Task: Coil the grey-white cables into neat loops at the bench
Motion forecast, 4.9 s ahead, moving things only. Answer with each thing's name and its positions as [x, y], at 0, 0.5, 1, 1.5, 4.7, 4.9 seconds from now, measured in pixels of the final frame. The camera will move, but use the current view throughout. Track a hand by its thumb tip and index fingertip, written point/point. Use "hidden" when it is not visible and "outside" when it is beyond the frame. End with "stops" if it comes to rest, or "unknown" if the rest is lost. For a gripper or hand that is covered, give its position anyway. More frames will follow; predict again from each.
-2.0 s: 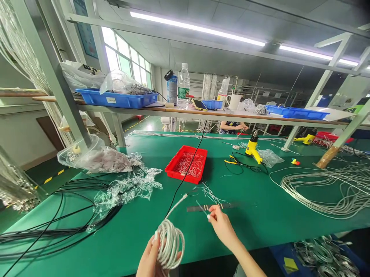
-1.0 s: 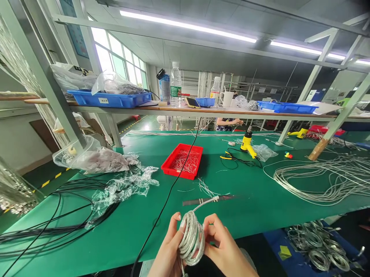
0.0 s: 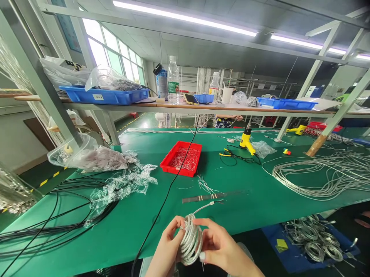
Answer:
grey-white cable: [190, 241] [191, 235] [196, 231] [195, 230] outside outside
white twist tie: hidden hidden hidden hidden outside [160, 271]
left hand: [191, 225]/[186, 233] [185, 222]/[191, 219] [201, 246]/[193, 219] [198, 239]/[196, 218] outside outside
right hand: [201, 262]/[193, 224] [197, 248]/[193, 217] [197, 241]/[200, 209] [206, 247]/[202, 217] unknown

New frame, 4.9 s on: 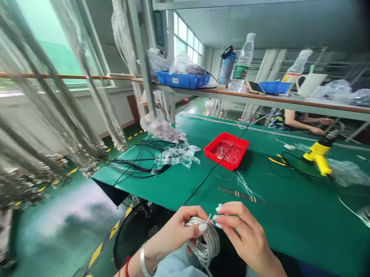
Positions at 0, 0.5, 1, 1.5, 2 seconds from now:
grey-white cable: [205, 240] [217, 252] [216, 238] [211, 211] [219, 229]
white twist tie: [209, 220] [230, 243] [229, 239] [229, 235] [229, 232]
left hand: [211, 229]/[209, 229] [228, 249]/[225, 246] [224, 255]/[226, 243] [216, 221]/[223, 218] [224, 233]/[228, 230]
right hand: [225, 221]/[217, 222] [235, 235]/[228, 236] [234, 244]/[237, 256] [226, 222]/[225, 235] [239, 237]/[238, 242]

